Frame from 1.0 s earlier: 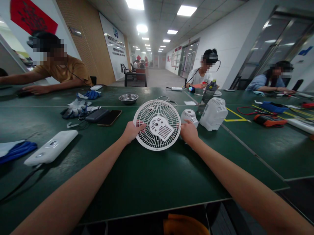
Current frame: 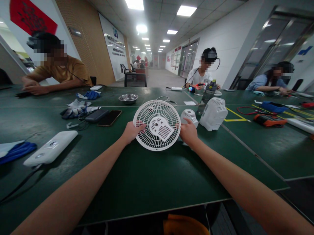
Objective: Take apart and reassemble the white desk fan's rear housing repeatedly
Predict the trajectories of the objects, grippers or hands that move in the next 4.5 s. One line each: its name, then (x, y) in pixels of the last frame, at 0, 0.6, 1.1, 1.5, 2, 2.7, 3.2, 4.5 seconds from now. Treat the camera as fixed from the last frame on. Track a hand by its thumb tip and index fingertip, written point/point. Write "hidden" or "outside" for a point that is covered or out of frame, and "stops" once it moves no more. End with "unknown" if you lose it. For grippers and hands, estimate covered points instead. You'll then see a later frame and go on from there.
left hand: (146, 125)/(145, 124) (146, 125)/(144, 124) (146, 125)/(144, 124) (146, 125)/(143, 121) (169, 143)/(177, 146) (165, 137)/(169, 144) (167, 140)/(175, 140) (146, 122)/(139, 116)
right hand: (178, 128)/(175, 129) (184, 123)/(180, 128) (163, 152)/(165, 156) (163, 149)/(162, 156) (157, 157)/(155, 164) (163, 155)/(161, 160) (163, 160)/(172, 159) (159, 162)/(166, 162)

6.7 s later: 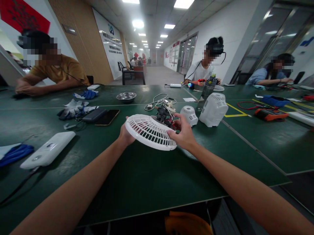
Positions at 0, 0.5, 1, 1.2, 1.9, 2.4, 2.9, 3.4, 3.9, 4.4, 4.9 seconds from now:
white fan grille with motor: (152, 130) (152, 133) (152, 133) (153, 132) (154, 133) (154, 134) (154, 135) (154, 135) (154, 135) (154, 136) (154, 139)
white vented motor cover: (189, 116) (189, 116) (189, 116) (189, 116) (186, 111) (163, 110) (156, 119) (158, 120) (158, 121) (158, 121) (157, 124)
left hand: (132, 116)/(141, 117) (138, 120)/(144, 121) (139, 121)/(141, 121) (140, 122)/(140, 120) (140, 121)/(140, 120) (140, 121)/(140, 119) (140, 121)/(140, 119) (140, 121)/(140, 120) (140, 121)/(140, 120) (148, 128)/(149, 118) (154, 134)/(153, 124)
right hand: (167, 131)/(171, 115) (162, 136)/(163, 120) (162, 135)/(163, 119) (165, 132)/(165, 117) (185, 117)/(195, 108) (168, 118)/(175, 108) (163, 130)/(166, 112) (165, 131)/(167, 112) (165, 131)/(168, 112) (165, 130)/(167, 111) (163, 134)/(165, 112)

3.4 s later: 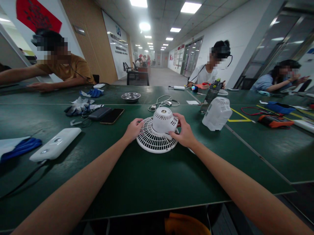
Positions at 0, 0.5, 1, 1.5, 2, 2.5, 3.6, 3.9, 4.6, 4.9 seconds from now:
white vented motor cover: (165, 121) (165, 122) (164, 122) (164, 125) (163, 123) (162, 124) (162, 126) (161, 127) stops
left hand: (144, 121)/(144, 120) (144, 121)/(145, 120) (152, 128)/(153, 119) (158, 135)/(157, 125) (157, 133)/(156, 124) (157, 135)/(156, 124) (162, 142)/(156, 109) (161, 141)/(158, 114) (159, 145)/(158, 116) (159, 145)/(158, 117)
right hand: (169, 132)/(172, 114) (169, 133)/(173, 114) (170, 132)/(172, 113) (167, 136)/(170, 114) (166, 134)/(169, 112) (165, 134)/(167, 113) (172, 139)/(166, 116) (171, 139)/(166, 117) (170, 141)/(165, 118) (168, 142)/(165, 118)

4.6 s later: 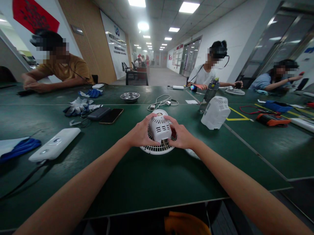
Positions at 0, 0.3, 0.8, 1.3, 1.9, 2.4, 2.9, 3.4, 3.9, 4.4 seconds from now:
white fan grille with motor: (157, 139) (157, 138) (158, 138) (158, 134) (157, 134) (157, 134) (155, 131) (161, 119) (159, 125) (160, 125)
white vented motor cover: (160, 128) (160, 128) (162, 125) (165, 122) (164, 122) (164, 122) (169, 119) (174, 118) (172, 123) (181, 118)
left hand: (158, 144)/(157, 115) (159, 144)/(157, 116) (159, 141)/(156, 112) (142, 118)/(144, 121) (144, 121)/(145, 120) (144, 121)/(145, 120) (132, 114)/(137, 112) (147, 120)/(145, 118) (151, 123)/(150, 122) (150, 124)/(148, 124)
right hand: (169, 140)/(164, 117) (167, 141)/(164, 117) (171, 136)/(167, 114) (177, 127)/(175, 112) (169, 137)/(172, 112) (169, 138)/(172, 112) (169, 133)/(178, 108) (177, 121)/(169, 124) (172, 123)/(165, 125) (177, 120)/(182, 113)

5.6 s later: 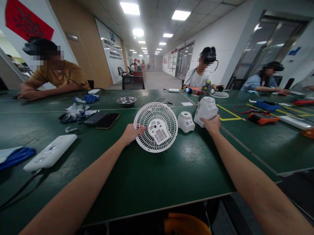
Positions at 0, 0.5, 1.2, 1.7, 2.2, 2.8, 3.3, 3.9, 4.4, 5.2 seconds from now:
white vented motor cover: (186, 121) (186, 121) (190, 122) (194, 119) (199, 120) (202, 121) stops
white vented motor cover: (209, 107) (202, 96) (205, 98) (208, 99) (211, 103) (209, 101) (181, 118) stops
stack of white motor covers: (203, 114) (194, 107) (198, 109) (200, 110) (204, 113) stops
right hand: (201, 119)/(214, 114) (191, 113)/(204, 108) (194, 113)/(208, 108) (199, 113)/(212, 108) (204, 113)/(218, 106) (205, 111)/(221, 101) (179, 123)/(186, 115) (182, 121)/(187, 115) (182, 124)/(182, 129) (179, 125)/(182, 132)

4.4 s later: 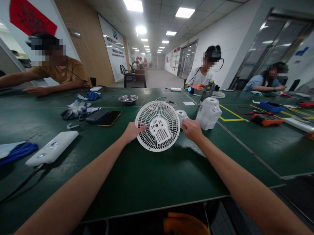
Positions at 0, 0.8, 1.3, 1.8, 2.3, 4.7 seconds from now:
white fan grille with motor: (158, 126) (158, 126) (157, 126) (158, 126) (158, 126) (153, 134)
left hand: (147, 126)/(146, 126) (147, 127)/(146, 126) (147, 126)/(146, 126) (147, 126)/(146, 126) (147, 126)/(146, 126) (140, 121)/(138, 128)
right hand: (184, 123)/(184, 128) (181, 125)/(184, 132) (179, 124)/(184, 128) (179, 126)/(186, 129) (171, 127)/(174, 136) (163, 138)/(168, 132)

